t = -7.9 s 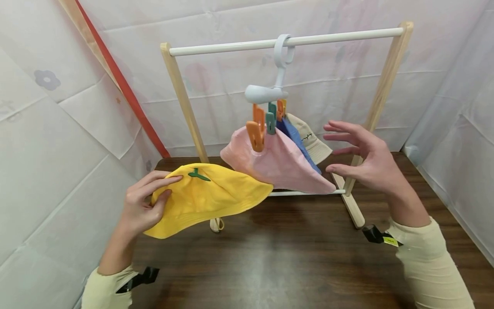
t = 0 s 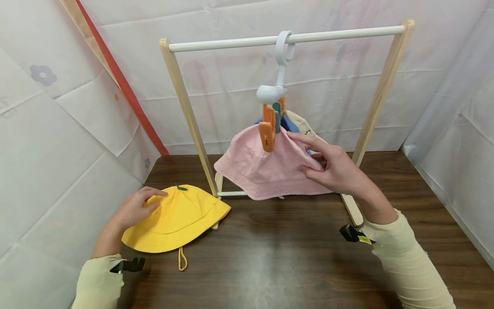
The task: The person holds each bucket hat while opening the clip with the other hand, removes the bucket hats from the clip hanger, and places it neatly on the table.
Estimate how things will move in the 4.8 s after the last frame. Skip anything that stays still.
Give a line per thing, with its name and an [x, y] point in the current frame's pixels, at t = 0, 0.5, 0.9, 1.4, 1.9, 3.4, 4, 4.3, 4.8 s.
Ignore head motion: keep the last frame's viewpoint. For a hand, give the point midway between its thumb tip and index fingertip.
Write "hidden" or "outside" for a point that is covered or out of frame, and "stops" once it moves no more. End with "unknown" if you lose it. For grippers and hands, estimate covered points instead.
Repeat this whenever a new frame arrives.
left hand: [156, 201] [157, 203] [158, 204] [157, 202] [159, 199] [172, 192] [179, 187] [182, 185] [187, 183]

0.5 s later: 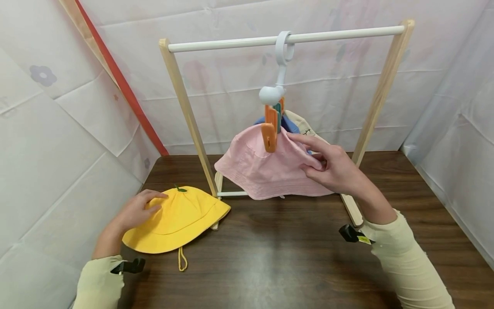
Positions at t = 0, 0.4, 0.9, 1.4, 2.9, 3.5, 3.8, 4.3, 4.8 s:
left hand: [157, 204] [158, 205] [157, 202] [159, 200] [172, 192] [179, 187] [181, 185] [186, 183] [190, 181]

